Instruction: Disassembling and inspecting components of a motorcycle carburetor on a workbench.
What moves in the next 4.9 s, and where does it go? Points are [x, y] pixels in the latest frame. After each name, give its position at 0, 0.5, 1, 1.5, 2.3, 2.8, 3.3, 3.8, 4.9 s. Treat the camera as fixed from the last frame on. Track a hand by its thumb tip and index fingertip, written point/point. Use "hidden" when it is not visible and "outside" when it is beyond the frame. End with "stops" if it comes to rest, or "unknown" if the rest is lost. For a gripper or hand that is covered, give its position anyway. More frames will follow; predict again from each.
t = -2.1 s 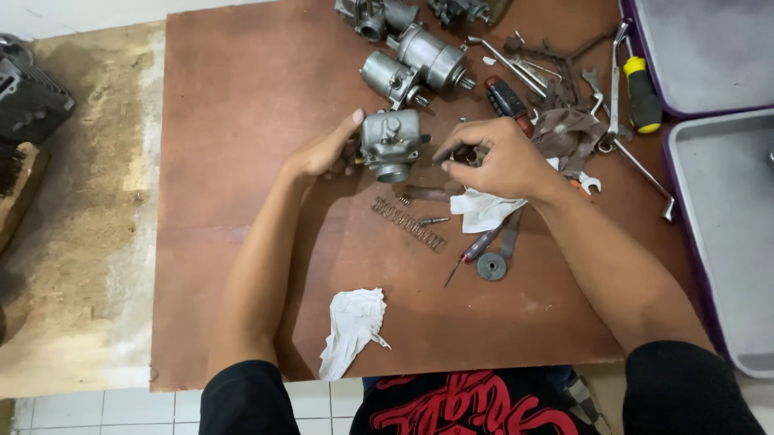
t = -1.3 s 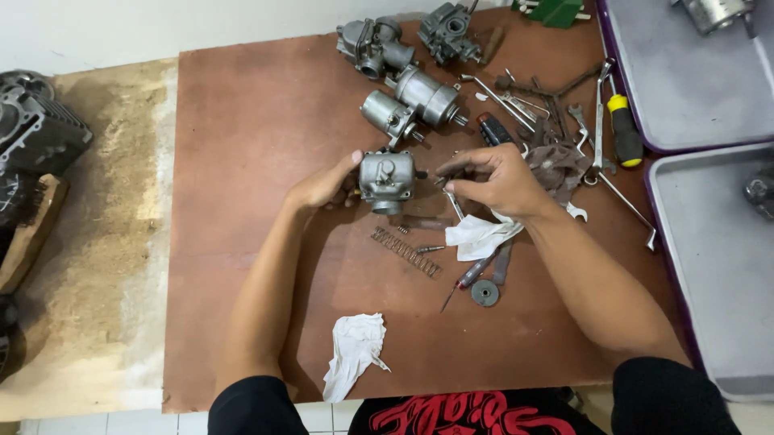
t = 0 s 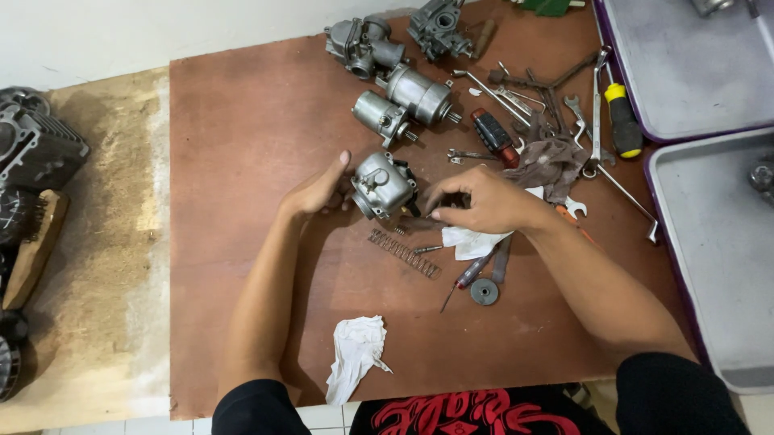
crumpled white tissue: [474, 242] [474, 242] [474, 242] [474, 242] [474, 242] [494, 232] [503, 224] [506, 221] [505, 229]
cylindrical throttle slide with needle: hidden hidden hidden hidden hidden hidden [482, 174] [478, 198] [478, 198]
dirty brown rag: [550, 167] [550, 167] [550, 167] [550, 167] [550, 167] [550, 167] [535, 169] [520, 172] [530, 164]
left hand: [347, 155]/[362, 180] [346, 150]/[362, 181] [347, 150]/[363, 177] [349, 151]/[362, 177] [350, 151]/[361, 184] [349, 148]/[360, 179] [344, 139]/[346, 193] stops
right hand: [439, 218]/[431, 211] [427, 185]/[420, 180] [427, 181]/[419, 178] [429, 179]/[421, 180] [450, 191]/[446, 187] [492, 214]/[494, 211] [517, 172]/[507, 159] [535, 166]/[522, 155] [537, 208]/[528, 166]

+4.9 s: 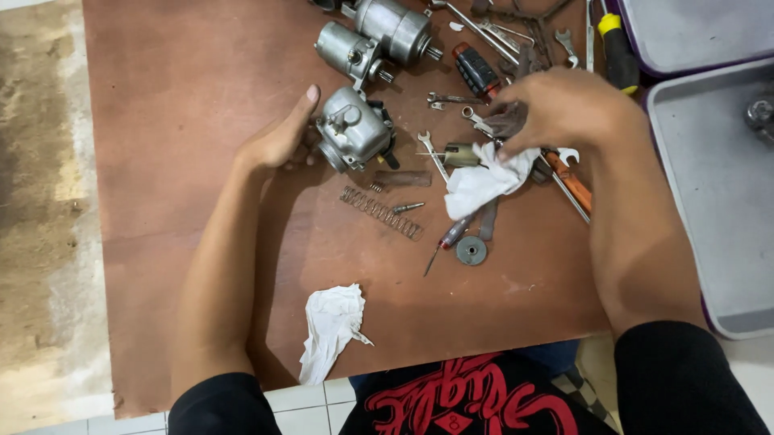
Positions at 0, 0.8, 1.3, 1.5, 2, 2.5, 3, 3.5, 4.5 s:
crumpled white tissue: [487, 180] [480, 124] [470, 144] stops
dark-handled screwdriver: [539, 173] [539, 173] [528, 147] [541, 131] [503, 0] [436, 15] [364, 31] [365, 109] [364, 123]
dirty brown rag: [510, 111] [532, 104] stops
left hand: [306, 88]/[320, 152] [302, 84]/[314, 147] [292, 76]/[331, 135] [290, 75]/[327, 134] [264, 73]/[328, 121] [256, 83]/[327, 119] [256, 81]/[328, 118] [253, 83]/[327, 117] [308, 98]/[354, 121]
right hand: [517, 160]/[506, 117] [546, 158]/[559, 124] [557, 178]/[564, 149] [554, 145]/[571, 123] [508, 10]/outside unknown

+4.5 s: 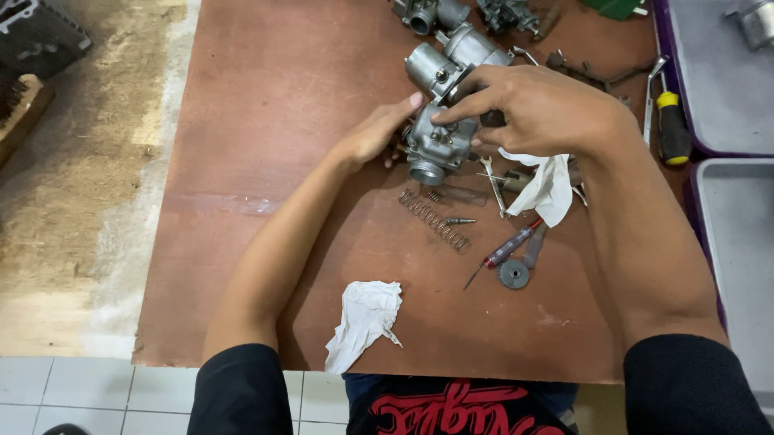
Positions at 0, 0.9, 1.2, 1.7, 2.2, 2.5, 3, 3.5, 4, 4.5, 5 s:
silver carburetor with float bowl: [439, 143] [438, 146] [439, 148] [439, 148] [442, 147] [443, 147] [439, 148] [440, 151] [438, 153] stops
dark-handled screwdriver: [491, 117] [540, 52] [528, 76] [499, 86] [494, 79] [504, 81] [487, 97] [471, 112] [456, 127] [460, 101] [454, 107]
left hand: [413, 97]/[432, 132] [421, 112]/[415, 149] [421, 113]/[414, 150] [421, 114]/[421, 147] [423, 115]/[417, 150] [423, 114]/[420, 153] [419, 115]/[420, 152] [421, 117]/[424, 152] [420, 116]/[414, 151] stops
right hand: [486, 142]/[439, 123] [521, 64]/[523, 23] [511, 66]/[556, 28] [489, 87]/[487, 66] [487, 89]/[467, 73] [493, 107]/[517, 32] [483, 142]/[465, 108] [497, 134]/[471, 113] [485, 142]/[455, 123] [459, 101]/[481, 58] [444, 115]/[456, 77]

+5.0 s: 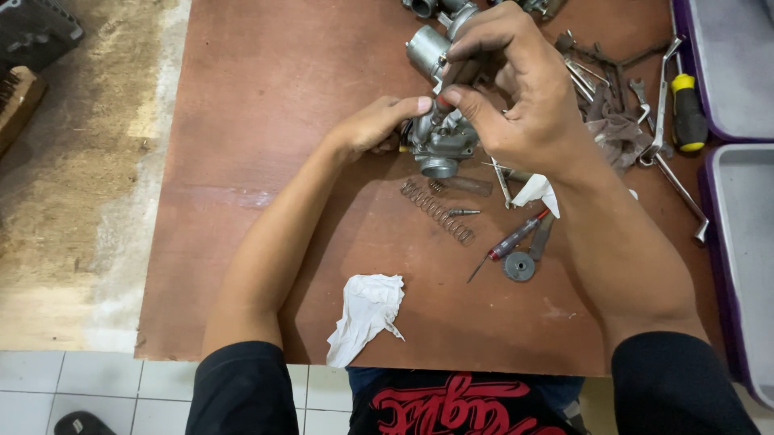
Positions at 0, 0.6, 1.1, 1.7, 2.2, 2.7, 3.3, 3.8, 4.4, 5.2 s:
silver carburetor with float bowl: [443, 141] [438, 141] [438, 146] [439, 145] [439, 149] [427, 153] [429, 141] [425, 137] [429, 145] [430, 141]
dark-handled screwdriver: [456, 85] [451, 83] [449, 97] [459, 92] [454, 107] [456, 72] hidden hidden hidden [450, 102]
left hand: [424, 99]/[416, 137] [421, 100]/[417, 134] [417, 104]/[414, 131] [412, 103]/[411, 127] [410, 112]/[416, 125] [417, 114]/[422, 118] [413, 114]/[417, 126] [414, 116]/[413, 132] stops
right hand: [446, 94]/[458, 51] [428, 101]/[434, 59] [425, 112]/[431, 68] [446, 100]/[440, 65] [443, 110]/[437, 75] [464, 79]/[446, 54] [448, 95]/[443, 72] [452, 104]/[443, 81] [442, 102]/[436, 74] [440, 108]/[430, 77]

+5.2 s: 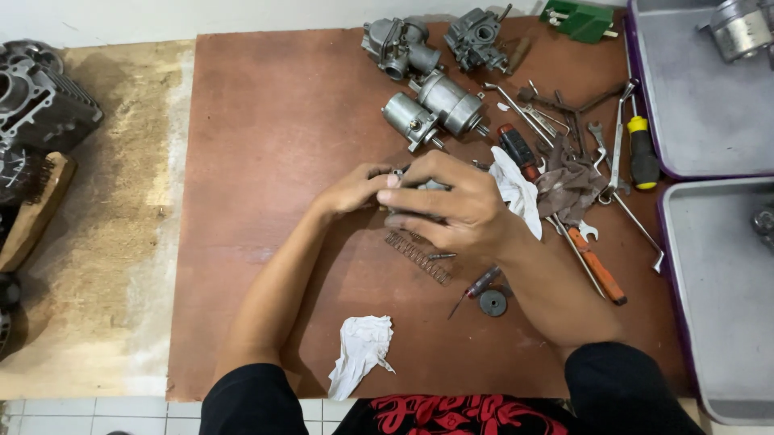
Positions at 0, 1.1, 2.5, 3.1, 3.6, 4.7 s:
right hand: [395, 220]/[381, 201] [392, 221]/[381, 196] [394, 222]/[376, 203] [394, 225]/[371, 210] [386, 233]/[368, 214] [394, 220]/[373, 202]

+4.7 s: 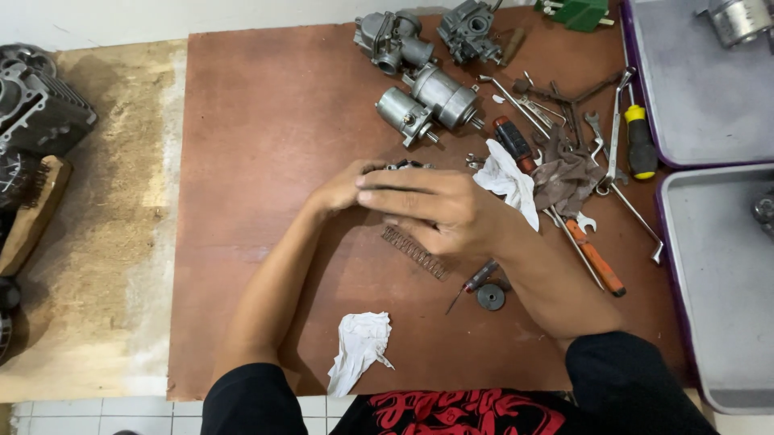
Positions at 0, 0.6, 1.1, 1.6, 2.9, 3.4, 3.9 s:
dark-handled screwdriver: hidden hidden [433, 181] [456, 182] [433, 223] [439, 226] [477, 191]
left hand: [390, 177]/[401, 181] [389, 176]/[396, 183] [389, 173]/[395, 177] [386, 171]/[391, 170] [390, 239]/[408, 181] [397, 234]/[406, 183] [395, 230]/[410, 176]
right hand: [387, 216]/[364, 198] [387, 214]/[368, 194] [433, 195]/[418, 162] [449, 216]/[446, 167] [412, 234]/[437, 224] [439, 242]/[437, 230] [459, 196]/[464, 171]

